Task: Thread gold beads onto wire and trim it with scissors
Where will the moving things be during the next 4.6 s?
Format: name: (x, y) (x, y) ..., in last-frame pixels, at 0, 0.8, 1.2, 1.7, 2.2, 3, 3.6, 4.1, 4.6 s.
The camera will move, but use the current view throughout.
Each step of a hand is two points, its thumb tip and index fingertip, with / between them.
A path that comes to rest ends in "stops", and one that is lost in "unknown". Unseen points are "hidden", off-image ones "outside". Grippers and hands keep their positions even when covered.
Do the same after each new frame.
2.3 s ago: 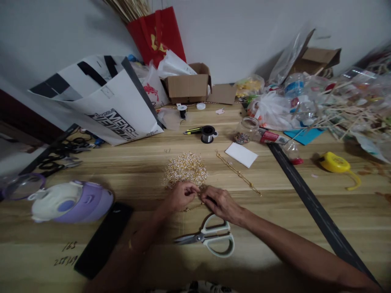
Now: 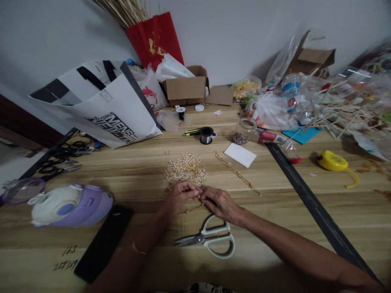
gold beaded wire strand: (194, 208) (195, 207) (196, 206) (197, 204) (199, 202) (201, 200) (203, 199) (202, 200) (197, 204)
left hand: (201, 193)/(196, 195) (200, 193)/(196, 193) (202, 194)/(197, 193) (198, 194)/(202, 187) (198, 194)/(204, 188) (198, 196)/(205, 189) (201, 198)/(204, 190) (202, 198)/(203, 193) (202, 198)/(202, 198)

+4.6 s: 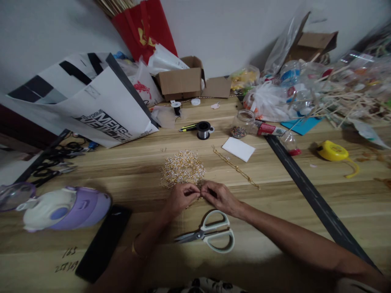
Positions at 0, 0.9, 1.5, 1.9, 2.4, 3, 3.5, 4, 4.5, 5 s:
gold beaded wire strand: (195, 201) (195, 201) (196, 198) (199, 195) (200, 194) (200, 194) (200, 194) (201, 195) (200, 196) (194, 199)

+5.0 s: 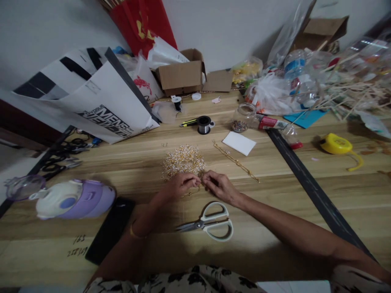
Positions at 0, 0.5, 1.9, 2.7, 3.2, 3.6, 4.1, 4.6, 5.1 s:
left hand: (197, 182)/(201, 184) (197, 181)/(201, 185) (201, 184)/(199, 186) (199, 183)/(196, 186) (199, 186)/(197, 186) (201, 184)/(198, 183) (200, 182)/(197, 181) (200, 182)/(196, 182) (204, 188)/(200, 186)

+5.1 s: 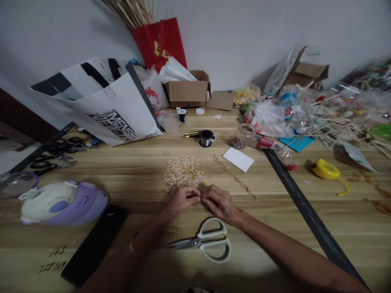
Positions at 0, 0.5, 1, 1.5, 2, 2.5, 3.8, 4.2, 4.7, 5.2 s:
left hand: (204, 201)/(200, 199) (205, 201)/(200, 200) (204, 196)/(200, 199) (204, 197)/(200, 199) (205, 198)/(200, 199) (204, 202)/(198, 199) (200, 197)/(200, 199) (200, 195)/(201, 199) stops

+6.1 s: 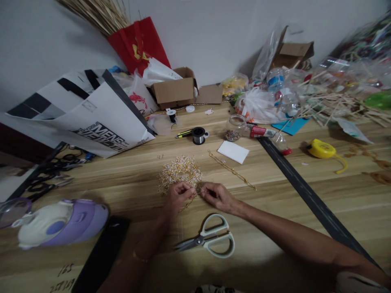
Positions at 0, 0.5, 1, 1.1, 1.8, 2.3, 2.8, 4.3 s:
left hand: (197, 190)/(191, 195) (200, 200)/(197, 197) (200, 198)/(197, 197) (198, 196)/(195, 194) (201, 199)/(197, 197) (201, 201)/(198, 200) (203, 199)/(199, 198) (202, 196)/(199, 196)
right hand: (203, 195)/(204, 199) (203, 200)/(200, 202) (203, 199)/(202, 201) (203, 198)/(203, 200) (203, 198)/(203, 200) (202, 200)/(200, 200) (201, 201)/(197, 195) (201, 197)/(202, 199)

